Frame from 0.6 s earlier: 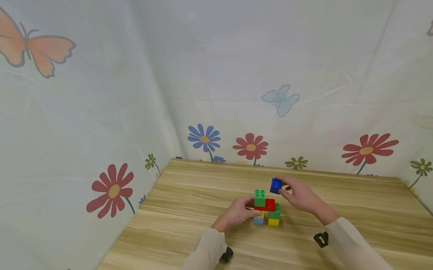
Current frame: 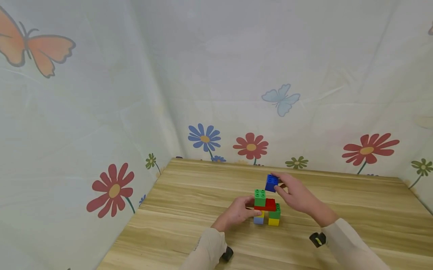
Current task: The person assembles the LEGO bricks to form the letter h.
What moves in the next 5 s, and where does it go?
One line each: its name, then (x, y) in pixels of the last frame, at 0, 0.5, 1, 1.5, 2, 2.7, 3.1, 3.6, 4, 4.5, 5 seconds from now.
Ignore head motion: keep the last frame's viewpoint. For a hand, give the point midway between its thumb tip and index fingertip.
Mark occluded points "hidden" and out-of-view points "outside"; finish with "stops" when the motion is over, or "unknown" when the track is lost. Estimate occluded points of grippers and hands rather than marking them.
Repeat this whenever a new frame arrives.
dark blue LEGO brick: (271, 183) (267, 184) (263, 185) (261, 187) stops
right hand: (266, 179) (261, 180) (258, 182) (255, 183) (254, 186) (254, 188) stops

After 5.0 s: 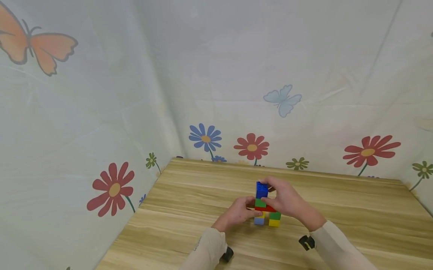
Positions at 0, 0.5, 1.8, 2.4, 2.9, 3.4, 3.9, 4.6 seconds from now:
dark blue LEGO brick: (262, 190) (262, 190) (262, 191) (262, 192) (263, 192) (266, 181) (265, 177) (264, 177)
multicolored LEGO structure: (266, 210) (265, 210) (265, 210) (266, 210) (267, 211) (270, 205) (269, 201) (268, 199)
right hand: (254, 190) (254, 191) (256, 188) (270, 205) (270, 210) (271, 206) stops

